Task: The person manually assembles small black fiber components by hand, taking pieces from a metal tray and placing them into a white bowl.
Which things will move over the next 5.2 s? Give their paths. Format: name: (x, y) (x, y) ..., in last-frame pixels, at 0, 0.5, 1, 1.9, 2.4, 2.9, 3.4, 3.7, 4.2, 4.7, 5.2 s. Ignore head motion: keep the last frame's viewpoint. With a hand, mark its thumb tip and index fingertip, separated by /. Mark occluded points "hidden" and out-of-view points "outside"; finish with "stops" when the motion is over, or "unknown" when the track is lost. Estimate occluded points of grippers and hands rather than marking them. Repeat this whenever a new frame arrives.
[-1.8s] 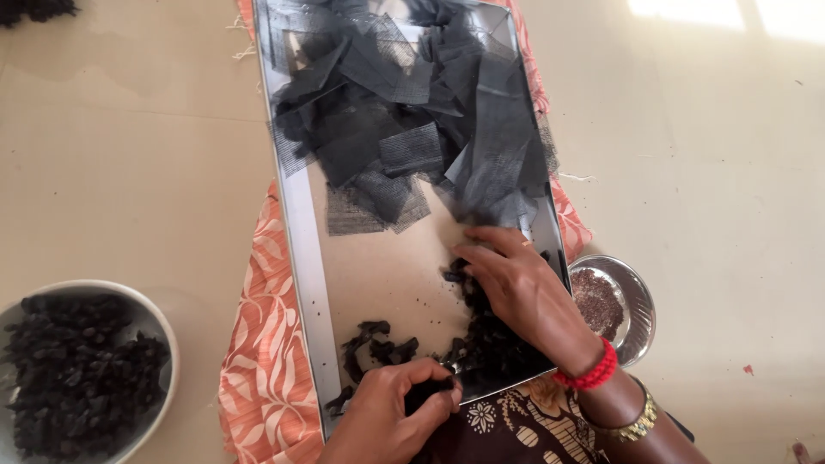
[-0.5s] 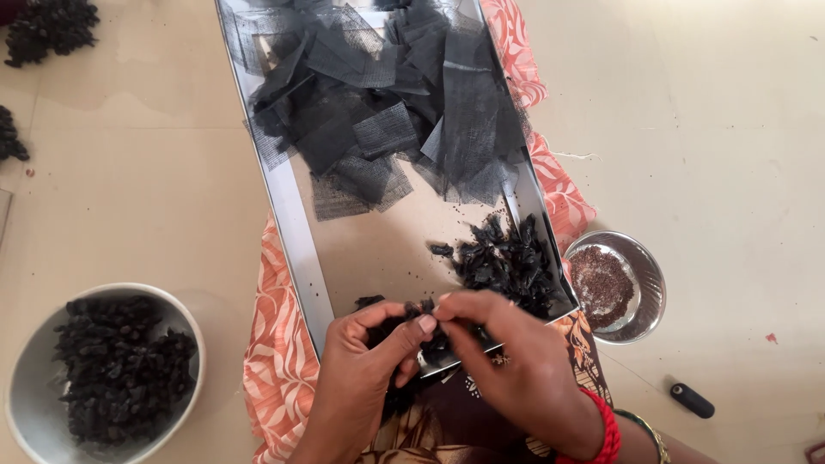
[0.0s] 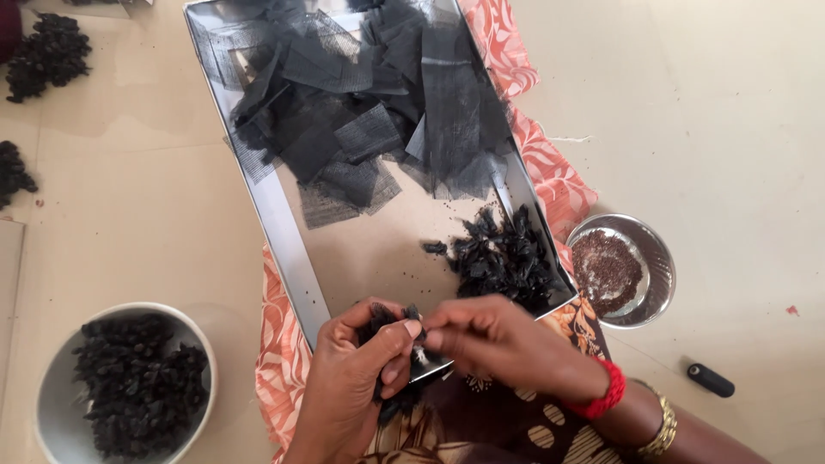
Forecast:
string of tied black fabric bundles: (387, 329) (381, 328) (382, 331) (386, 341) (416, 364) (413, 362) (406, 354) (381, 358) (399, 361) (408, 367) (409, 362)
left hand: (409, 326)/(405, 323) (414, 325)/(408, 326) (418, 326)/(415, 326) (415, 332)/(416, 324) (433, 351)/(439, 340) (432, 343)/(436, 337) (401, 318)/(415, 307) (372, 321)/(387, 318) (412, 342)/(424, 332) (431, 350)/(436, 341) (407, 327)/(421, 315)
right hand: (432, 341)/(423, 355) (467, 291)/(453, 317) (492, 288)/(485, 310) (504, 302)/(501, 317) (479, 309)/(454, 308) (484, 284)/(470, 282) (462, 351)/(408, 349) (621, 273)/(574, 269) (479, 370)/(430, 294) (480, 301)/(458, 296) (459, 370)/(409, 354)

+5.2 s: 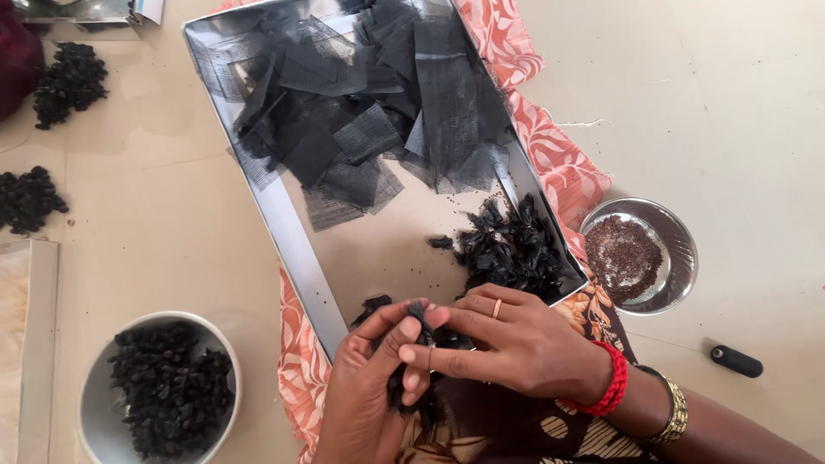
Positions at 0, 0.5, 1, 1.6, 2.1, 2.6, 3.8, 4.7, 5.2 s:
string of tied black fabric bundles: (411, 354) (394, 375) (389, 416) (400, 348) (392, 336) stops
small black fabric bundle: (441, 242) (441, 242) (441, 242) (428, 236) (415, 295) (426, 288) (425, 299) hidden hidden
left hand: (407, 321)/(422, 308) (415, 378)/(412, 359) (433, 416)/(424, 411) (432, 336)/(436, 337) (421, 318)/(425, 308) (426, 317)/(427, 308) (419, 318)/(418, 312) (416, 318)/(422, 313) (415, 324)/(418, 320)
right hand: (459, 361)/(405, 346) (605, 272)/(602, 273) (585, 266)/(568, 261) (441, 246)/(438, 239) (442, 309)/(436, 303) (449, 317)/(439, 296) (441, 336)/(416, 300) (450, 357)/(435, 361) (471, 285)/(456, 275)

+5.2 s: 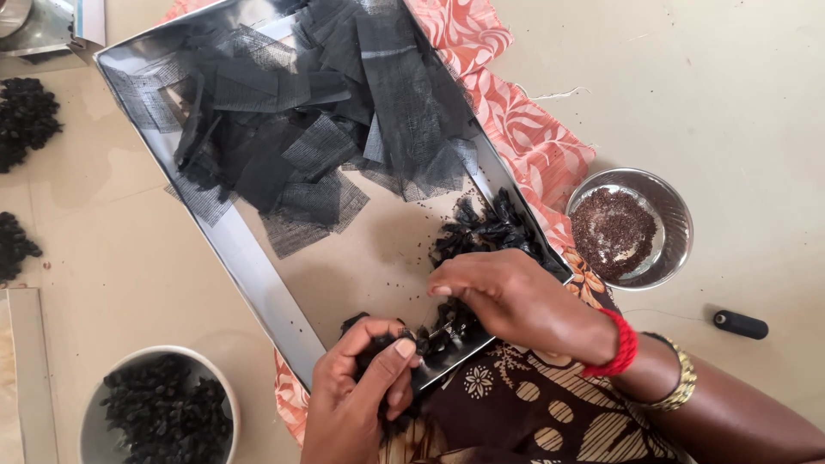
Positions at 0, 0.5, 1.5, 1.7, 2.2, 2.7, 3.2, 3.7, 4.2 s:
string of tied black fabric bundles: (384, 358) (399, 367) (393, 357) (379, 358) (396, 363) (391, 366) (393, 366) (349, 393) (430, 425)
left hand: (402, 343)/(407, 337) (419, 358)/(425, 351) (381, 324)/(396, 305) (375, 335)/(387, 330) (408, 344)/(420, 336) (410, 349)/(415, 340) (388, 341)/(401, 331) (392, 376)/(376, 371) (463, 428)/(460, 423)
right hand: (457, 297)/(438, 288) (453, 318)/(427, 318) (441, 353)/(388, 349) (500, 318)/(454, 295) (525, 297)/(472, 262) (468, 310)/(438, 270) (458, 371)/(395, 360) (640, 282)/(604, 293) (451, 298)/(421, 285)

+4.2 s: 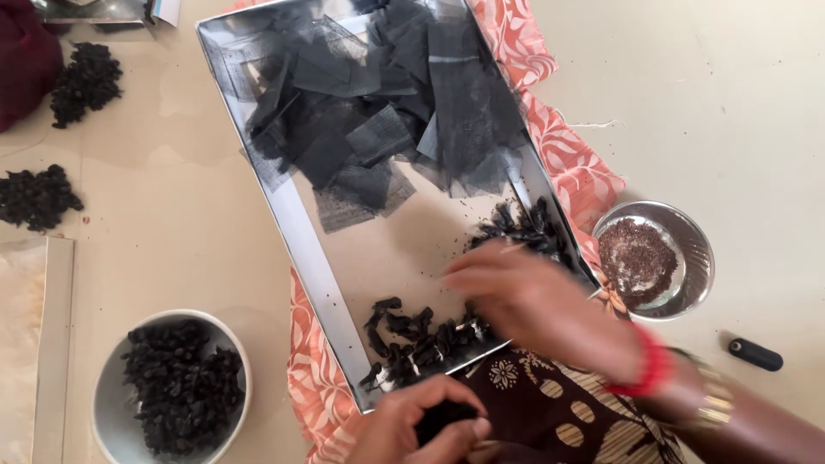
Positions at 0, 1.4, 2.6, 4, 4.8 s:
string of tied black fabric bundles: (445, 420) (405, 339) (398, 340) (405, 344) (408, 347)
small black fabric bundle: hidden (433, 306) (409, 310) hidden hidden
left hand: (477, 426)/(474, 421) (428, 318)/(437, 302) (417, 319)/(424, 315) (418, 332)/(428, 326) (406, 314)/(418, 303)
right hand: (479, 299)/(452, 283) (449, 307)/(443, 301) (448, 341)/(424, 297) (481, 276)/(459, 274) (464, 350)/(415, 336)

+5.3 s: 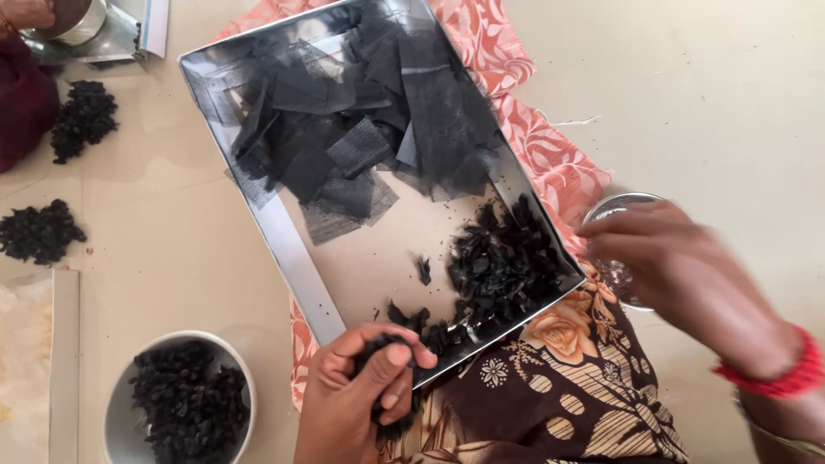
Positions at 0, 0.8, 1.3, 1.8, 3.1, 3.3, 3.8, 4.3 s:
string of tied black fabric bundles: (384, 361) (389, 358) (375, 364) (361, 391) (379, 356) (373, 351) (377, 347) (380, 353)
left hand: (398, 346)/(409, 339) (409, 336)/(415, 327) (386, 348)/(390, 340) (399, 382)/(394, 383) (408, 336)/(402, 328) (403, 338)/(402, 336) (403, 333)/(403, 325) (397, 336)/(405, 329)
right hand: (624, 278)/(584, 247) (449, 353)/(387, 309) (541, 290)/(484, 286) (632, 297)/(587, 290) (442, 337)/(416, 321) (441, 354)/(408, 323) (450, 327)/(442, 343) (453, 288)/(448, 296)

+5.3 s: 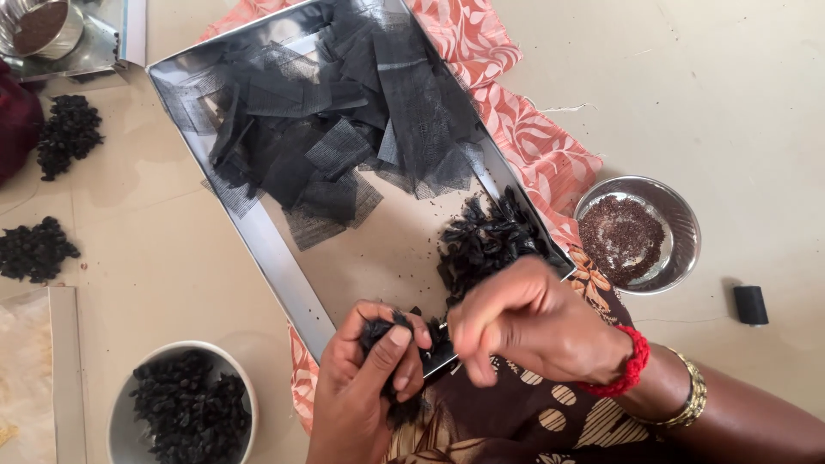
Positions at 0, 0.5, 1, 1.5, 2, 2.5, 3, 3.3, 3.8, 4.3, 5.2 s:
string of tied black fabric bundles: (384, 345) (378, 345) (374, 358) (376, 358) (380, 352) (341, 390) (444, 457) (425, 429) (380, 359) (378, 353) (364, 353)
small black fabric bundle: hidden hidden hidden hidden hidden (388, 314) (388, 314) (379, 321) (415, 325) (401, 323) (386, 325)
left hand: (398, 329)/(397, 322) (375, 320)/(387, 312) (387, 340)/(399, 336) (397, 336)/(391, 329) (390, 331)/(399, 328) (375, 378)/(364, 376) (476, 463)/(478, 456) (458, 429)/(459, 427) (408, 344)/(412, 334) (405, 339)/(407, 330) (392, 335)/(392, 329)
right hand: (478, 344)/(469, 349) (433, 337)/(381, 326) (593, 247)/(579, 249) (489, 416)/(461, 416) (460, 337)/(395, 300) (622, 306)/(645, 318) (400, 316)/(402, 304) (390, 323)/(389, 316) (427, 328)/(418, 317) (423, 345)/(414, 333) (468, 318)/(466, 325)

